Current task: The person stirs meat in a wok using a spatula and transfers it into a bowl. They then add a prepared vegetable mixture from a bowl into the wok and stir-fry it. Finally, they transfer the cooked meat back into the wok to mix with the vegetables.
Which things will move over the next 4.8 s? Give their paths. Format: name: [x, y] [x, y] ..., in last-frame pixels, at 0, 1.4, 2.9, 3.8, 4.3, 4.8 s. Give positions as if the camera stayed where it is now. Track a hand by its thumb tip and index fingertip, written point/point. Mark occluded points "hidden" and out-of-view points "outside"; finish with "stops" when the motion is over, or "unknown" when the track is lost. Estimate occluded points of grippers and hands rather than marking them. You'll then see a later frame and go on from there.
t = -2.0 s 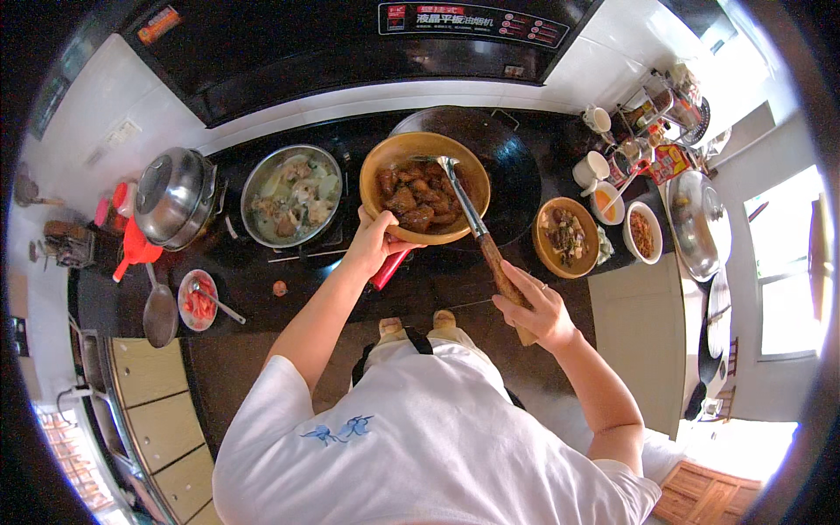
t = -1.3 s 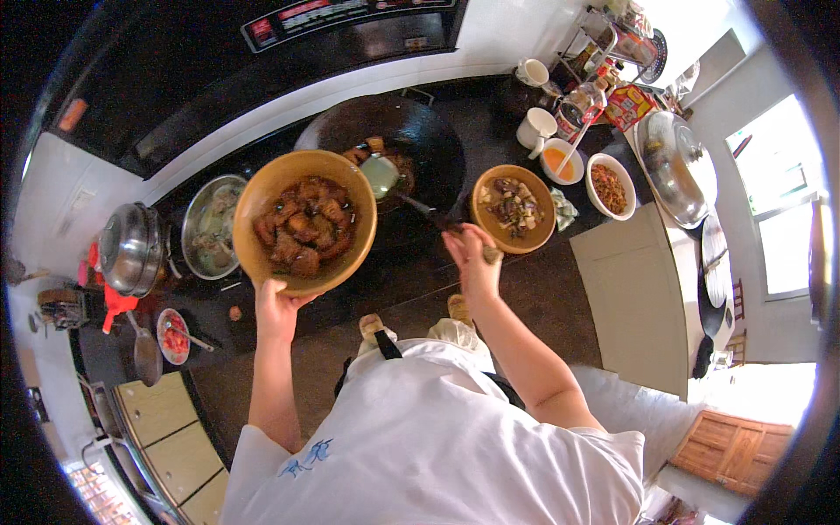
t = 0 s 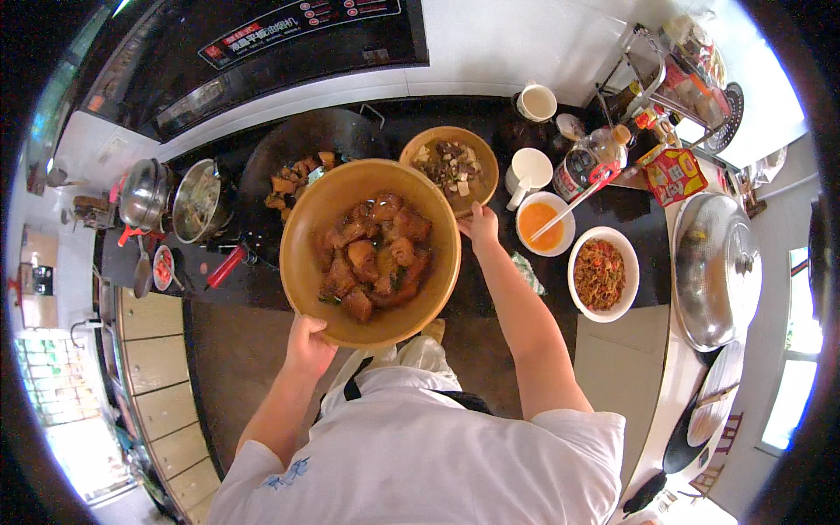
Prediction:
tan bowl of braised meat: [370, 253] [456, 297] [445, 286] [446, 253] [466, 249] [466, 249]
metal spatula with wooden handle: hidden [329, 242] [329, 242] [329, 242] [337, 240] [338, 221]
tan bowl of mushrooms and tofu: [449, 169] [456, 149] stops
green striped cloth: [528, 273] [530, 260] [510, 240] [512, 277] stops
left hand: [321, 321]/[330, 283] [393, 331]/[402, 298] [397, 318]/[402, 289] [419, 283]/[413, 262] [393, 316]/[402, 306] [242, 249]/[232, 228]
right hand: [476, 199]/[468, 205] [545, 255]/[515, 240] [508, 241]/[512, 219] [525, 286]/[537, 271] [368, 254]/[339, 276] [346, 275]/[356, 254]

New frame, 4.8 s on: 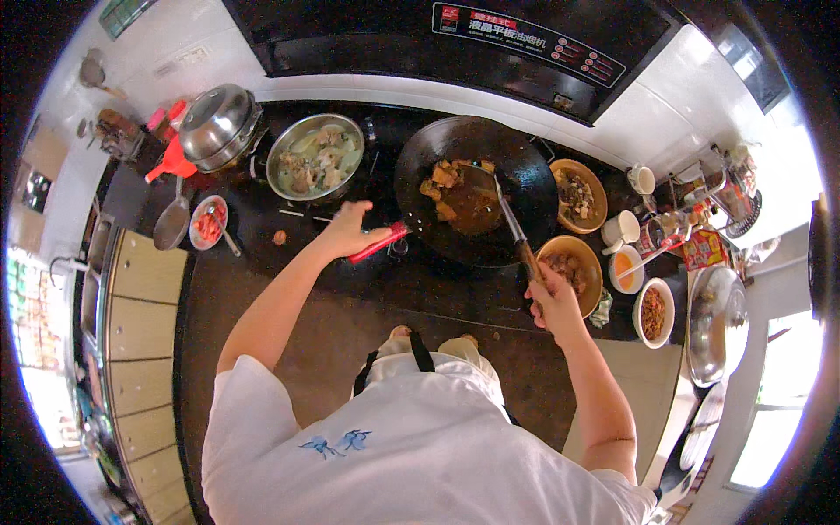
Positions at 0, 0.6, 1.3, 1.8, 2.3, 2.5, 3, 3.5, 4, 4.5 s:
metal spatula with wooden handle: [517, 234] [495, 221] [568, 261] [585, 281] [596, 319] [600, 316] [626, 314] [585, 284] [614, 295] [629, 295]
black wok with red handle: [474, 190] [477, 192] [500, 217] [547, 260] [546, 275] [538, 269] [528, 261] [532, 258] [533, 248] [529, 244]
left hand: [382, 232]/[365, 205] [405, 246]/[393, 249] [446, 327]/[434, 316] [535, 380]/[521, 375] [538, 386]/[526, 384] [534, 381]/[523, 380] [529, 374]/[518, 372] [536, 374]/[526, 372] [537, 365]/[527, 363] [532, 363]/[522, 362]
right hand: [533, 283]/[531, 266] [509, 263]/[513, 237] [581, 319]/[586, 292] [610, 323]/[612, 301] [619, 357]/[619, 337] [623, 358]/[623, 335] [650, 349]/[649, 331] [623, 312]/[617, 295] [651, 315]/[645, 300] [662, 316]/[658, 304]

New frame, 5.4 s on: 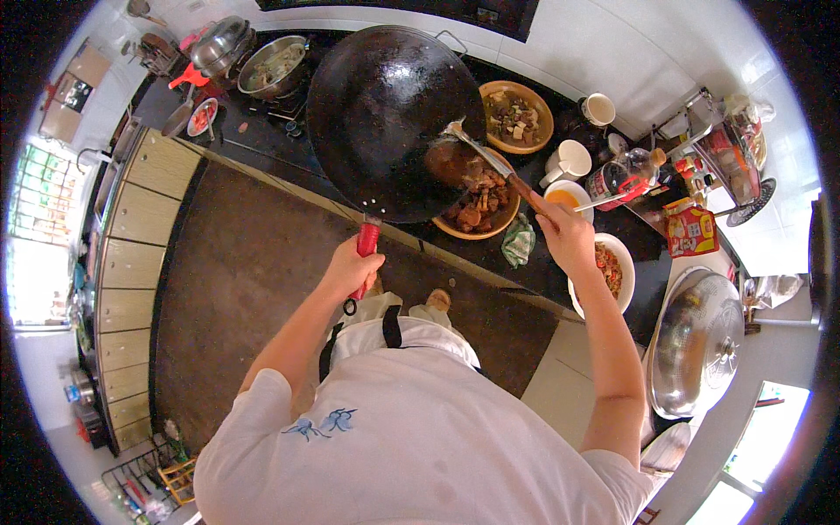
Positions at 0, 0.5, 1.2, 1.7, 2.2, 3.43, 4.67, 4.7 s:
metal spatula with wooden handle: [509, 175] [536, 200] [507, 188] [519, 208] [531, 247] [480, 257] [369, 126] [370, 126]
black wok with red handle: [396, 125] [396, 129] [404, 113] [414, 112] [424, 95] [412, 84] [382, 92] [382, 93]
left hand: [382, 258]/[372, 254] [387, 259]/[375, 254] [384, 255]/[376, 250] [381, 251]/[374, 243] [361, 222]/[355, 215] [352, 177]/[348, 171] [304, 133]/[294, 128] [304, 131]/[294, 124]
right hand: [541, 216]/[535, 195] [571, 245]/[565, 222] [538, 236]/[536, 213] [542, 259]/[542, 238] [542, 316]/[550, 293] [468, 337]/[490, 322] [375, 159]/[379, 158] [374, 159]/[379, 159]

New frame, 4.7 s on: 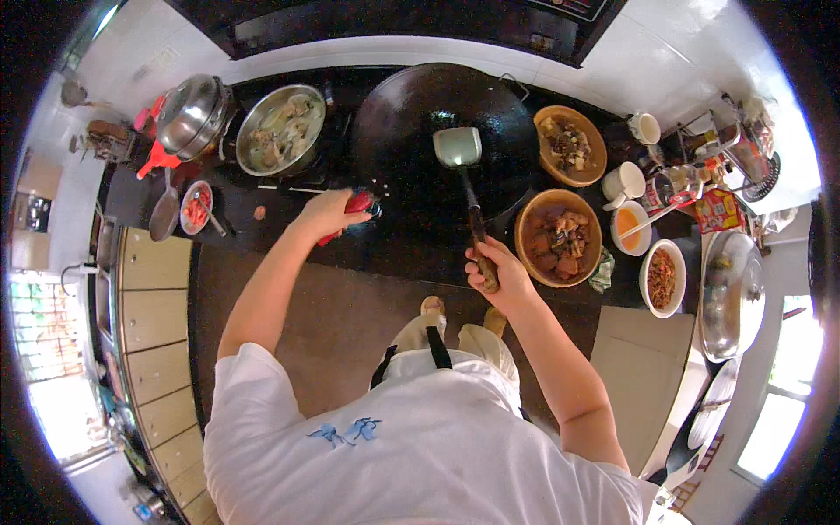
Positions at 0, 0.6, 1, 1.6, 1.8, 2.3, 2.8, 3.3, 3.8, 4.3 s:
large white bowl: [663, 278] [663, 278] [663, 278] [667, 287] [673, 288] [618, 258] [573, 228] [565, 182] [560, 168] [545, 187]
shredded vegetable mixture: [660, 280] [660, 280] [660, 280] [663, 287] [670, 288] [616, 254] [574, 220] [569, 172] [564, 163] [541, 183]
black stove knob: [373, 209] [359, 216] [337, 216] [346, 210] [352, 213] [376, 203] [384, 218] [381, 205] [381, 208] [384, 212]
left hand: [364, 214]/[346, 207] [370, 217]/[362, 217] [347, 215]/[350, 204] [359, 208]/[351, 202] [360, 204]/[358, 203] [354, 189]/[359, 182] [395, 195]/[393, 199] [400, 197]/[387, 199] [397, 193]/[382, 200] [396, 191]/[386, 202]
right hand: [482, 242]/[478, 235] [539, 289]/[534, 280] [636, 303]/[626, 301] [652, 311]/[648, 307] [665, 323]/[662, 316] [629, 320]/[627, 303] [608, 303]/[606, 284] [603, 286]/[596, 252] [604, 281]/[590, 248] [584, 292]/[573, 255]

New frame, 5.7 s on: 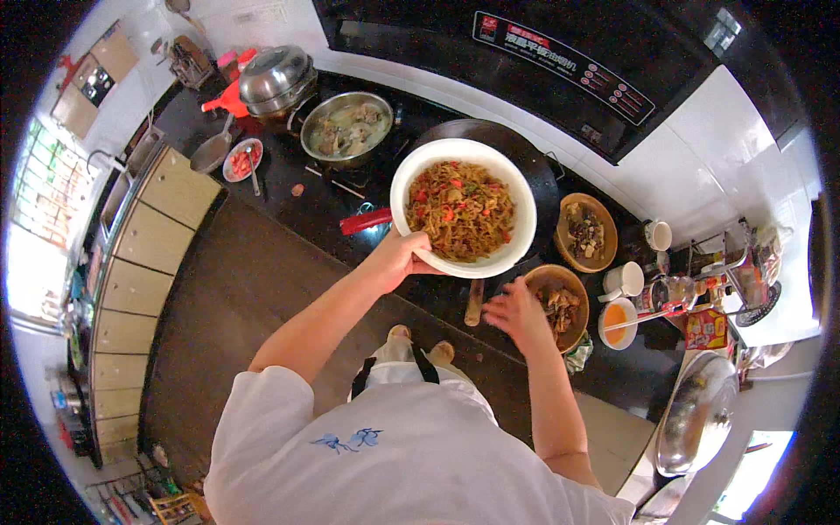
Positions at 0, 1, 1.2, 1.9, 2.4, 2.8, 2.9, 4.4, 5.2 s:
metal spatula with wooden handle: [475, 297] [497, 204] [492, 198] [510, 216] [525, 198] [536, 219] [536, 214] [511, 210] [511, 216]
large white bowl: [463, 207] [468, 174] [471, 169] [475, 165] [488, 152] [476, 134] [478, 136] [420, 128] [437, 145]
shredded vegetable mixture: [461, 210] [462, 180] [464, 180] [475, 198] [479, 204] [479, 204] [479, 204] [475, 195] [486, 205]
left hand: [430, 243]/[436, 224] [437, 183]/[438, 158] [440, 177]/[444, 151] [448, 146]/[467, 121] [461, 138]/[475, 107] [443, 122]/[451, 93] [443, 123]/[450, 95] [381, 137]/[378, 117] [393, 154]/[405, 148]
right hand: [520, 277]/[502, 288] [499, 279]/[513, 255] [493, 278]/[508, 251] [519, 301]/[521, 269] [509, 275]/[519, 246] [520, 298]/[529, 269] [518, 290]/[525, 260] [522, 296]/[528, 274] [499, 299]/[511, 281]

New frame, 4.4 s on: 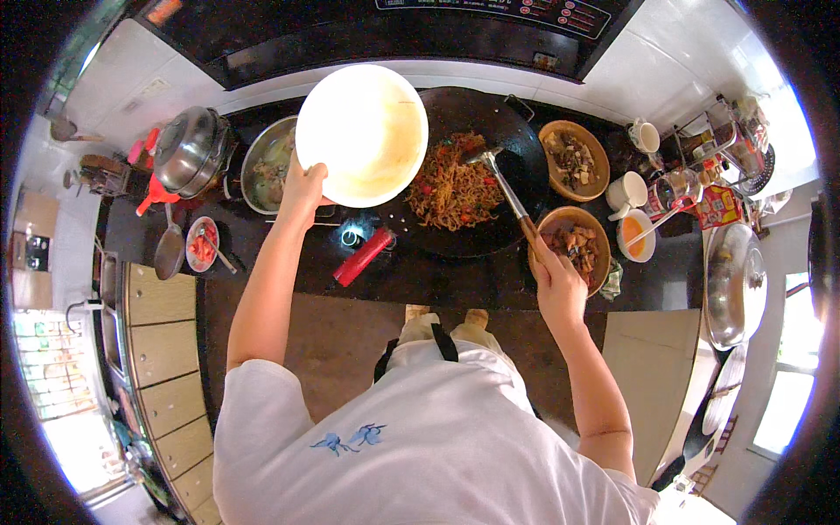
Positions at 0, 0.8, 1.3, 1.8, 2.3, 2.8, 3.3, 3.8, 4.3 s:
metal spatula with wooden handle: [517, 210] [524, 220] [703, 280] stops
green striped cloth: [613, 280] [613, 280] [600, 265] [653, 272] [679, 295] [663, 307] [636, 322] [646, 281] [649, 276]
large white bowl: [361, 135] [388, 145] [497, 186] [617, 268] [634, 293] [641, 276] [633, 260] [602, 263] [583, 268]
shredded vegetable mixture: [454, 182] [469, 185] [487, 186] [505, 187] stops
left hand: [326, 168]/[311, 145] [348, 180]/[356, 163] [458, 228]/[458, 208] [591, 290]/[583, 273] [611, 304]/[604, 295] [628, 304]/[618, 287] [626, 295]/[617, 272] [594, 302]/[581, 283] [573, 314]/[558, 293]
right hand: [544, 265]/[542, 241] [521, 273]/[525, 250] [593, 282]/[601, 261] [658, 273]/[656, 264] [682, 283]/[671, 268] [667, 302]/[659, 300] [641, 310]/[634, 308] [654, 276]/[650, 268] [657, 278]/[664, 271]

